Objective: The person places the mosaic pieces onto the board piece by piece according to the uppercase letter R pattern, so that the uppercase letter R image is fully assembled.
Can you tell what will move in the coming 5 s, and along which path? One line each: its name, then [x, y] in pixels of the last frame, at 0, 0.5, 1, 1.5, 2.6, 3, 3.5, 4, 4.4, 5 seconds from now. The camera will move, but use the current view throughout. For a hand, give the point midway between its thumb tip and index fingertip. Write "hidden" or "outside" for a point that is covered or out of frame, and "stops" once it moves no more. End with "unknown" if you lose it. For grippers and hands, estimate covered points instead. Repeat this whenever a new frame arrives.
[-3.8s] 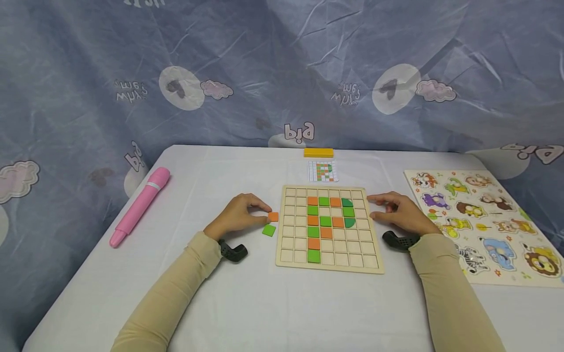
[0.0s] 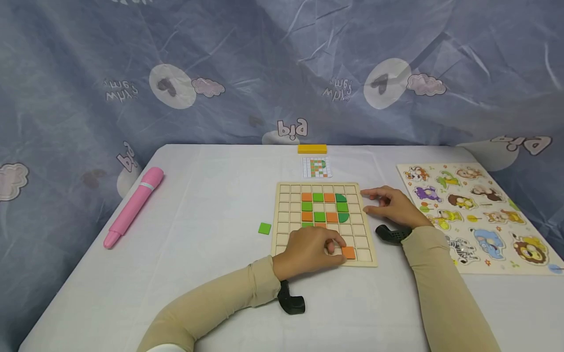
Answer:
green square mosaic tile: [264, 228] [264, 228] [264, 228] [264, 228] [264, 228] [264, 228] [265, 228] [265, 226] [270, 219] [302, 227]
left hand: [350, 254] [353, 255] [350, 252] [319, 238] [265, 223] [263, 228] [266, 230] [267, 227] [272, 222] [304, 229]

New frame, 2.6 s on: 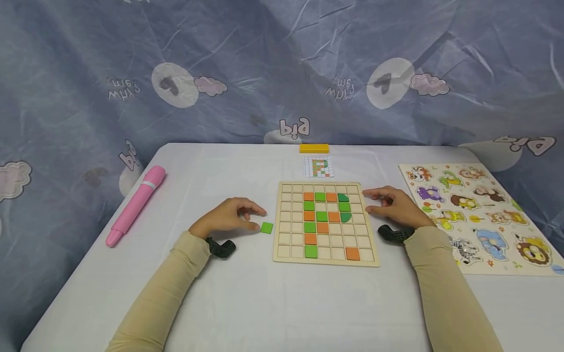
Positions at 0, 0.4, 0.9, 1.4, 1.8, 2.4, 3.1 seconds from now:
green square mosaic tile: [266, 228] [266, 228] [267, 228] [267, 225] [272, 219] [305, 226] [334, 235]
left hand: [267, 222] [266, 227] [268, 229] [269, 227] [274, 221] [306, 228] [335, 236]

